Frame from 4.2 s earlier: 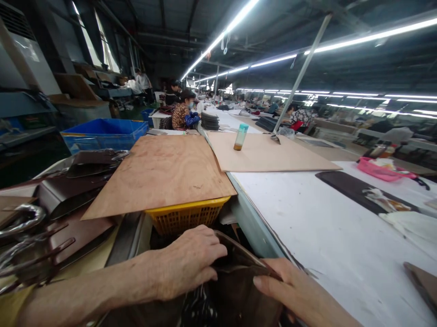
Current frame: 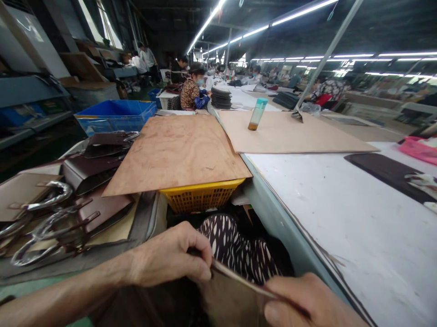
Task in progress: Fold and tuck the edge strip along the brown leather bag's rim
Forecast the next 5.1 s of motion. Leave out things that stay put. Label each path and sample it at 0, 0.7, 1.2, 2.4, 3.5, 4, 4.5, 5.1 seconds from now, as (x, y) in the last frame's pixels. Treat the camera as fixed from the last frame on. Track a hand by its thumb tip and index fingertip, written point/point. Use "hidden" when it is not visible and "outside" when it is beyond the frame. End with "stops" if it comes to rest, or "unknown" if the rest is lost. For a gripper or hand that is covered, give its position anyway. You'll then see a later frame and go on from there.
brown leather bag: (208, 304) (217, 269) (219, 269) (229, 280) (224, 284) (224, 285) (219, 289) (214, 288)
left hand: (210, 276)/(204, 279) (224, 242)/(220, 243) (222, 235)/(219, 237) (224, 240)/(223, 248) (225, 243)/(226, 251) (226, 243)/(227, 251) (227, 246)/(229, 254) (226, 249)/(227, 249)
right hand: (260, 296)/(281, 326) (266, 248)/(284, 265) (272, 251)/(290, 271) (268, 263)/(265, 255) (260, 258)/(261, 261) (258, 247)/(262, 260) (249, 254)/(247, 256) (239, 249)/(237, 250)

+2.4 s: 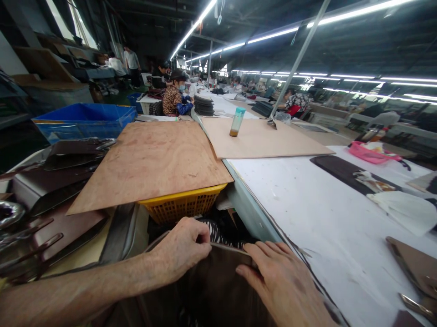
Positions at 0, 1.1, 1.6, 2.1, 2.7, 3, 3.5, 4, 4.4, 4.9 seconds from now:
brown leather bag: (208, 289) (203, 294) (203, 295) (198, 300) (193, 300) (188, 290) (192, 285) (195, 286) (195, 288) (192, 292)
left hand: (203, 249)/(202, 257) (204, 252)/(205, 259) (205, 251)/(206, 259) (206, 255)/(208, 262) (205, 257)/(206, 257) (182, 261)/(194, 237) (187, 256)/(198, 256) (189, 255)/(196, 255) (199, 250)/(195, 261) (199, 253)/(196, 264)
right hand: (245, 265)/(242, 258) (238, 262)/(238, 265) (236, 251)/(240, 263) (228, 259)/(226, 262) (219, 255)/(217, 256) (221, 252)/(224, 258) (220, 242)/(222, 244) (214, 238)/(217, 242) (214, 243)/(213, 250) (208, 249)/(200, 257)

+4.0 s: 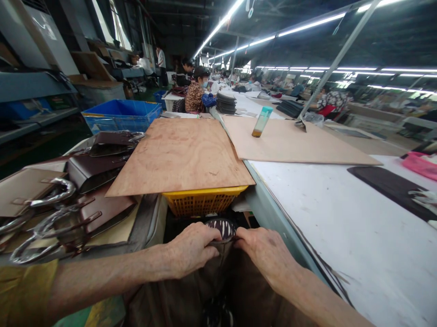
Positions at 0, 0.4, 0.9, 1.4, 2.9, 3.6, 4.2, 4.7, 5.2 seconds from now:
brown leather bag: (218, 286) (220, 289) (218, 293) (218, 292) (201, 292) (207, 262) (217, 269) (214, 268) (219, 272)
left hand: (214, 255)/(221, 255) (225, 251)/(220, 261) (225, 255)/(221, 265) (223, 253)/(217, 264) (194, 283)/(206, 248) (185, 239)/(200, 229) (204, 240)/(213, 236) (198, 237)/(210, 229) (197, 237)/(209, 239)
right hand: (238, 241)/(241, 246) (239, 247)/(237, 253) (234, 253)/(225, 259) (230, 249)/(226, 256) (222, 255)/(220, 260) (236, 247)/(246, 252) (248, 262)/(258, 265) (248, 264)/(260, 269) (245, 265)/(260, 274)

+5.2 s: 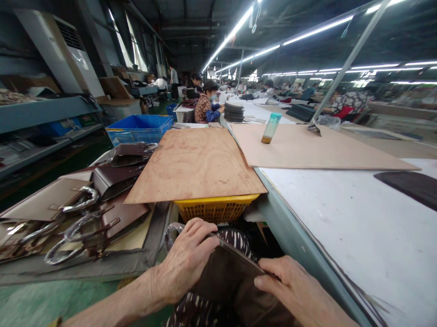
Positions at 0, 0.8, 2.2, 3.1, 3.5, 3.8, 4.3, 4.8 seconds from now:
brown leather bag: (232, 283) (234, 289) (232, 294) (239, 291) stops
left hand: (209, 246)/(220, 248) (208, 257)/(219, 256) (206, 260)/(218, 254) (216, 247)/(214, 254) (218, 242)/(215, 249) (219, 244)/(216, 249) (221, 246)/(219, 255) (221, 245)/(219, 253)
right hand: (259, 279)/(275, 289) (257, 274)/(267, 289) (255, 273)/(262, 290) (258, 271)/(263, 286) (256, 264)/(269, 286) (257, 265)/(270, 289) (255, 261)/(257, 279) (255, 260)/(267, 285)

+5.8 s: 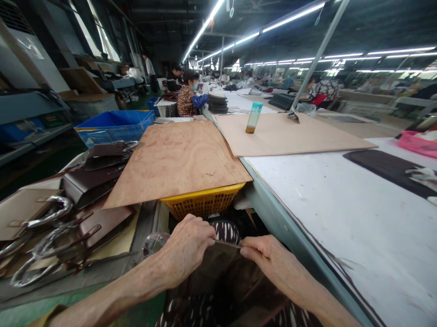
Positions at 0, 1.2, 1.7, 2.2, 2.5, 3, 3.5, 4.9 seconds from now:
brown leather bag: (222, 282) (204, 283) (203, 288) (199, 291) (195, 292) (199, 292) (203, 299) (218, 273)
left hand: (209, 238)/(213, 249) (193, 255)/(200, 252) (199, 252)/(204, 257) (197, 263)/(202, 263) (192, 265)/(199, 263) (199, 250)/(199, 263) (211, 260)/(210, 277) (206, 248)/(194, 254)
right hand: (241, 248)/(256, 267) (221, 250)/(226, 265) (217, 254)/(220, 265) (204, 254)/(215, 274) (203, 254)/(213, 275) (208, 254)/(214, 273) (212, 258)/(215, 277) (252, 236)/(253, 248)

